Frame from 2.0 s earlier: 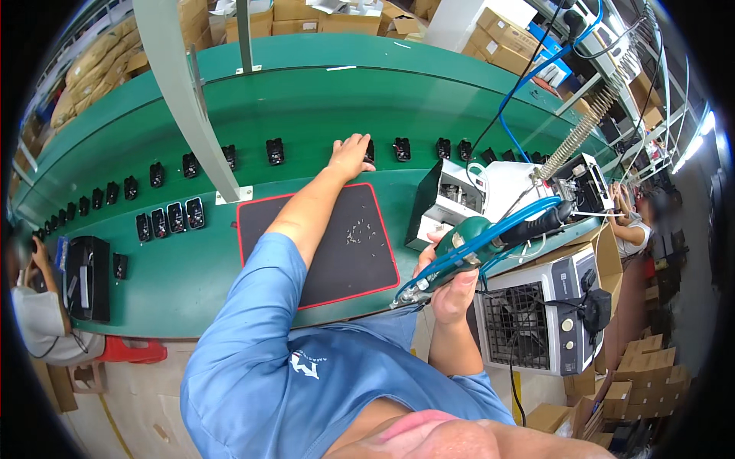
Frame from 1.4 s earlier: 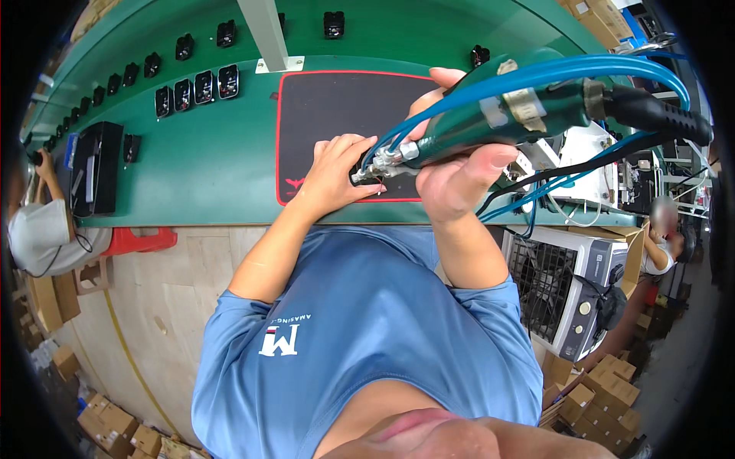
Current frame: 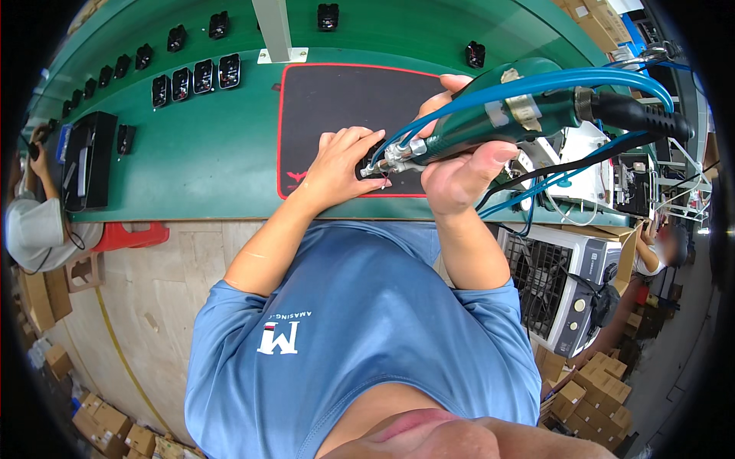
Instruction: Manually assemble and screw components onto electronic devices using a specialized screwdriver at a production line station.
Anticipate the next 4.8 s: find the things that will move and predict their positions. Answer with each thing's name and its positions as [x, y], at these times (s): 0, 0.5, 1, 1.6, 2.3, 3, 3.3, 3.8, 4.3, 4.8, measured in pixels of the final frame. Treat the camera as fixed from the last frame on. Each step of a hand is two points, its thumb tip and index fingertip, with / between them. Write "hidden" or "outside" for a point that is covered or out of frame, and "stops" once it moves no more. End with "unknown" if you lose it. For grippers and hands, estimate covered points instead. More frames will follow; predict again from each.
green pneumatic screwdriver with blue hoses: [494, 112] [484, 120] [485, 96] [467, 107] [543, 111] [552, 161] [547, 178] [487, 100] [478, 109] [488, 102]
small black device housing: [371, 162] [372, 163] [371, 167] [370, 167] [377, 35] [347, 8] stops
small black device housing: [474, 54] [474, 54] [474, 54] [474, 54] [474, 54] [458, 47] [437, 53] [364, 154] [362, 161] [364, 161]
left hand: [383, 187]/[382, 133] [384, 188]/[382, 133] [383, 188]/[381, 138] [384, 188]/[380, 139] [372, 59]/[378, 22] [440, 70]/[447, 24] [432, 79]/[434, 37] [374, 177]/[372, 126] [375, 184]/[375, 134] [378, 182]/[377, 130]
right hand: [527, 161]/[446, 77] [503, 164]/[434, 92] [525, 149]/[438, 57] [496, 149]/[419, 76] [571, 147]/[519, 71] [550, 191]/[516, 134] [546, 211]/[508, 149] [522, 153]/[427, 69] [513, 161]/[423, 81] [535, 160]/[435, 64]

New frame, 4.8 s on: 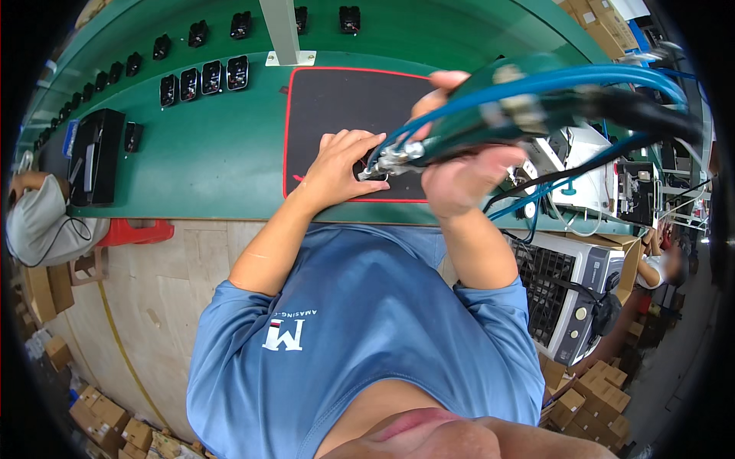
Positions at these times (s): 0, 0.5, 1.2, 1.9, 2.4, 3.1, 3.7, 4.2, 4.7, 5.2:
green pneumatic screwdriver with blue hoses: [494, 112] [473, 107] [463, 100] [542, 177] [556, 201] [527, 107] [489, 122] [505, 117] [472, 109] [471, 114]
small black device housing: [370, 166] [370, 169] [370, 168] [399, 24] [372, 20] stops
small black device housing: [541, 67] [541, 67] [541, 67] [541, 67] [513, 59] [421, 160] [392, 168] [391, 166] [387, 168] [382, 170]
left hand: [384, 187]/[383, 135] [384, 192]/[379, 144] [379, 188]/[374, 140] [386, 46]/[383, 15] [477, 83]/[486, 49] [382, 185]/[379, 135] [387, 189]/[385, 138] stops
right hand: [538, 172]/[442, 72] [510, 160]/[425, 81] [507, 143]/[421, 65] [551, 214]/[498, 151] [558, 236]/[517, 174] [553, 160]/[468, 75] [519, 173]/[436, 94] [545, 173]/[448, 75] [505, 157]/[423, 80] [502, 161]/[421, 88]

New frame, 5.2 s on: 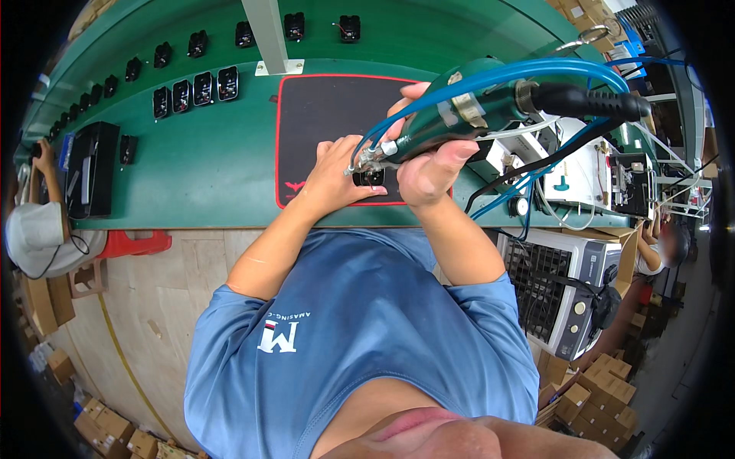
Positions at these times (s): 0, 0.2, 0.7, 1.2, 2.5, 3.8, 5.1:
green pneumatic screwdriver with blue hoses: [455, 112] [447, 113] [565, 180] [554, 193] [479, 118] [468, 129] [500, 100]
small black device housing: [367, 171] [368, 170] [421, 69] hidden [355, 27] stops
small black device housing: [502, 67] [502, 67] [502, 67] [502, 67] [364, 172] stops
left hand: [382, 194]/[373, 143] [382, 192]/[373, 141] [414, 90]/[417, 50] [404, 56]/[406, 21] [374, 194]/[372, 146] stops
right hand: [486, 157]/[406, 90] [470, 162]/[397, 93] [579, 225]/[514, 139] [561, 226]/[516, 162] [516, 170]/[418, 92] [504, 175]/[423, 99] [548, 151]/[449, 55]

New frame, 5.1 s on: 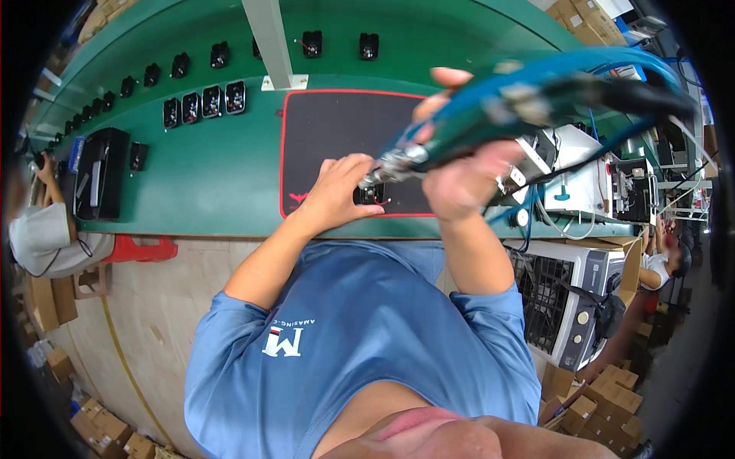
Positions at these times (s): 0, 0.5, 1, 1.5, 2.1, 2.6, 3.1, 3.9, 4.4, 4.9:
green pneumatic screwdriver with blue hoses: [491, 115] [536, 192] [555, 190] [543, 172] [519, 126] [521, 111] [482, 131] [479, 130] [486, 132] [502, 133]
small black device housing: [369, 189] [418, 54] [382, 53] stops
small black device housing: [138, 156] [138, 156] [138, 156] [144, 153] [343, 164] [376, 174] [376, 181] [376, 181] [377, 182] [376, 174]
left hand: [377, 210]/[378, 162] [416, 74]/[415, 44] [327, 116]/[339, 97] [139, 178]/[143, 134] [362, 183]/[353, 131] [386, 203]/[386, 151] [388, 208]/[390, 157] [391, 207]/[390, 158] [389, 206]/[390, 163] [384, 201]/[392, 182]
right hand: [537, 163]/[444, 73] [538, 229]/[488, 167] [561, 226]/[511, 161] [546, 206]/[495, 143] [537, 155]/[486, 97] [556, 170]/[468, 74] [512, 175]/[444, 99] [509, 172]/[447, 100] [510, 176]/[452, 97] [526, 178]/[480, 86]

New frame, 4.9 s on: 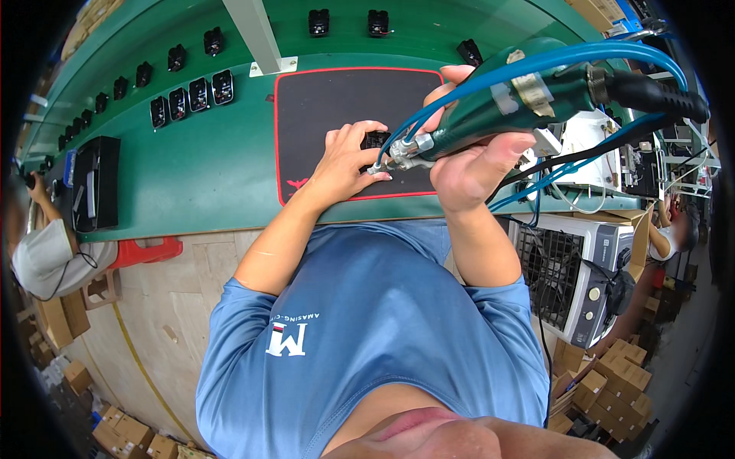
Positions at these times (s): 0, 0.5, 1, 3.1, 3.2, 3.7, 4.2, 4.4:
green pneumatic screwdriver with blue hoses: [508, 101] [498, 98] [502, 99] [494, 102] [491, 102] [480, 102] [490, 100] [555, 80]
left hand: [385, 179]/[392, 158] [386, 179]/[391, 158] [385, 176]/[392, 155] [376, 148]/[376, 142] [379, 150]/[377, 144] [380, 152]/[379, 143] [377, 147]/[380, 141] [382, 156]/[380, 144]
right hand: [538, 151]/[480, 52] [531, 149]/[458, 59] [532, 151]/[468, 61] [519, 148]/[440, 73] [514, 146]/[437, 71] [511, 148]/[438, 68] [529, 149]/[430, 68] [610, 150]/[477, 27]

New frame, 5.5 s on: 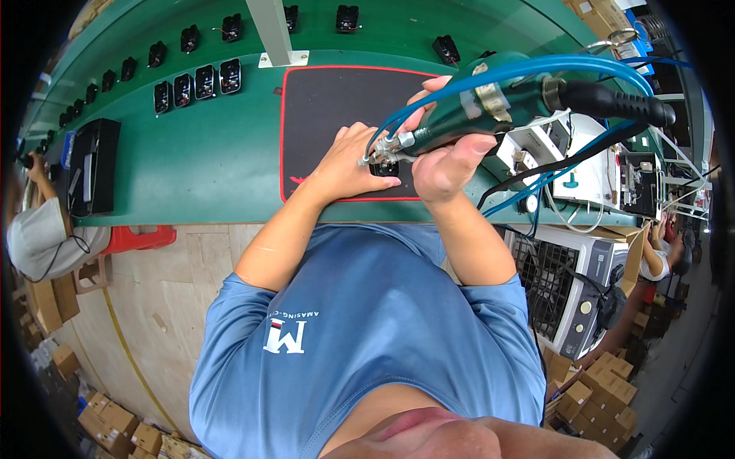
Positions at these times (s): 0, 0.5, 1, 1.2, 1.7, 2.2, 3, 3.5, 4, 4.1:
green pneumatic screwdriver with blue hoses: [475, 106] [632, 145] [538, 174] [541, 185] [553, 196] [554, 198] [516, 110] [506, 105] stops
small black device housing: [384, 162] [383, 152] [383, 25] [385, 22] [372, 21] stops
small black device housing: [446, 49] [446, 49] [446, 49] [446, 49] [441, 40] [441, 60] [370, 154] stops
left hand: [393, 185]/[395, 138] [390, 179]/[391, 137] [383, 42]/[386, 11] [383, 43]/[386, 10] [432, 60]/[429, 31] [445, 84]/[438, 50] [383, 177]/[389, 135] stops
right hand: [495, 151]/[434, 75] [669, 214]/[599, 67] [547, 212]/[499, 145] [541, 220]/[500, 155] [555, 235]/[519, 167] [558, 238]/[519, 169] [540, 160]/[473, 69] [531, 154]/[457, 68] [528, 153]/[452, 65] [518, 150]/[455, 64]

